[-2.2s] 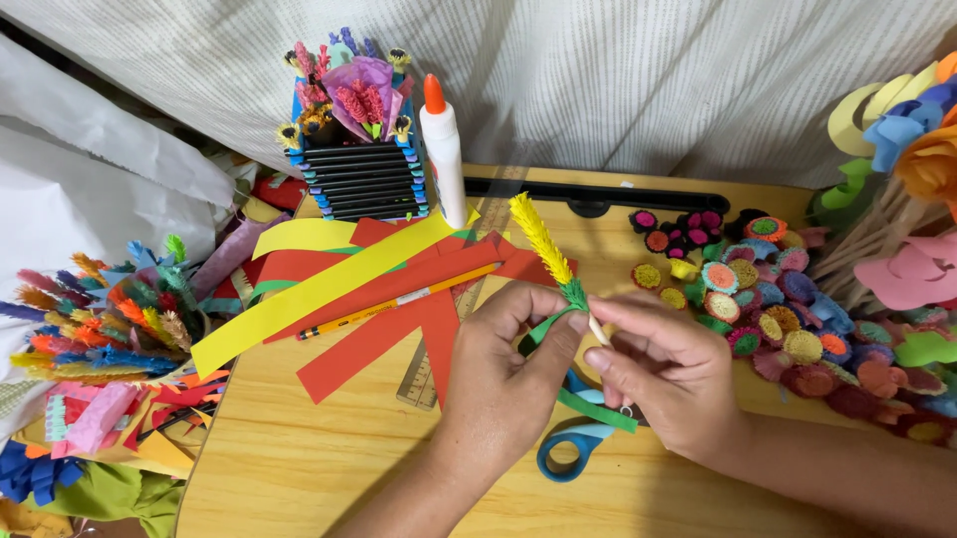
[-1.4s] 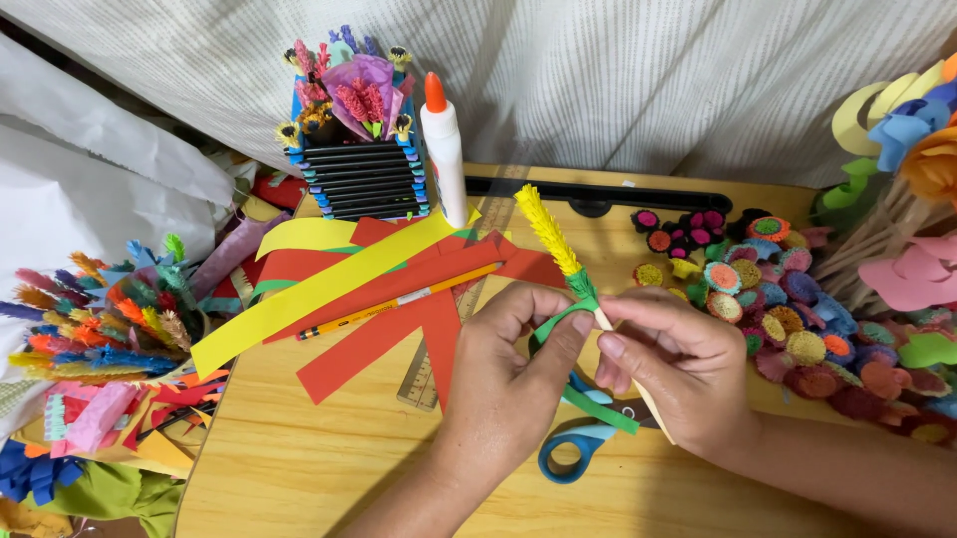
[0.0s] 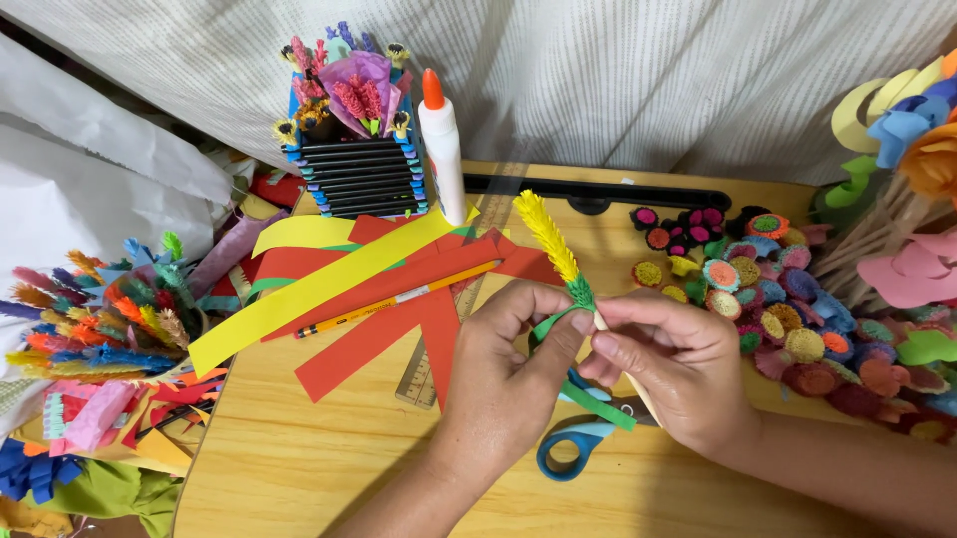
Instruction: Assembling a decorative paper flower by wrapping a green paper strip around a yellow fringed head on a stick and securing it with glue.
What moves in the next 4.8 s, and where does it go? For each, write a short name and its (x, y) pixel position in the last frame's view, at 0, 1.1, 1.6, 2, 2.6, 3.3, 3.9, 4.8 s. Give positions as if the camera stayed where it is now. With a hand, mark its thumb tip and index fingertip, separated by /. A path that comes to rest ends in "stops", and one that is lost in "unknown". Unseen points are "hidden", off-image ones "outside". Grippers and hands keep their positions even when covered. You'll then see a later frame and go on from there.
left hand: (586, 313)/(583, 323) (592, 318)/(568, 306) (588, 314)/(586, 324) (589, 313)/(588, 324) (587, 314)/(583, 326) (588, 312)/(570, 310) (596, 317)/(575, 327) (594, 319)/(587, 329)

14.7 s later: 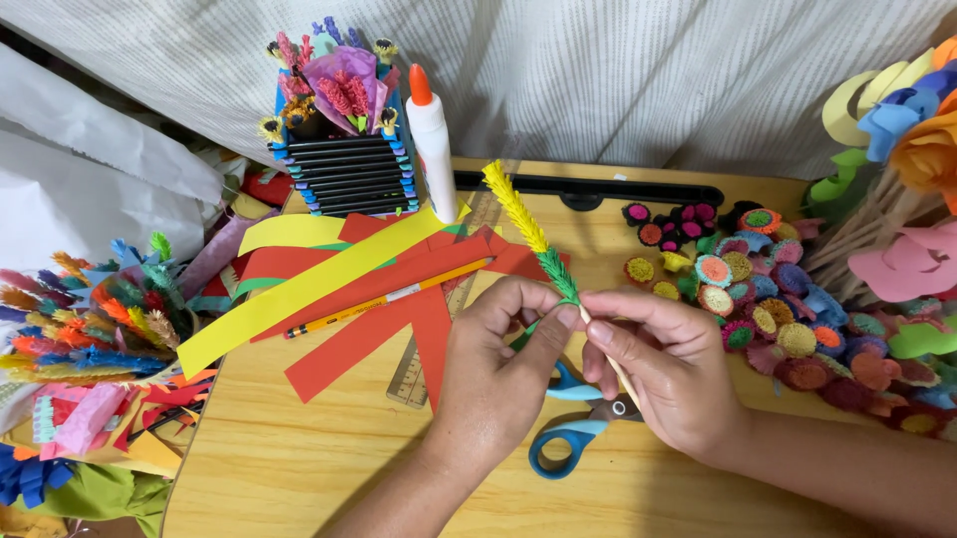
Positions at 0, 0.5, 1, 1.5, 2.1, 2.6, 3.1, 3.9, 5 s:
green paper strip: (531, 329) (530, 324) (527, 332) (528, 332) (528, 334) (528, 334) (530, 334) (568, 299) (567, 300)

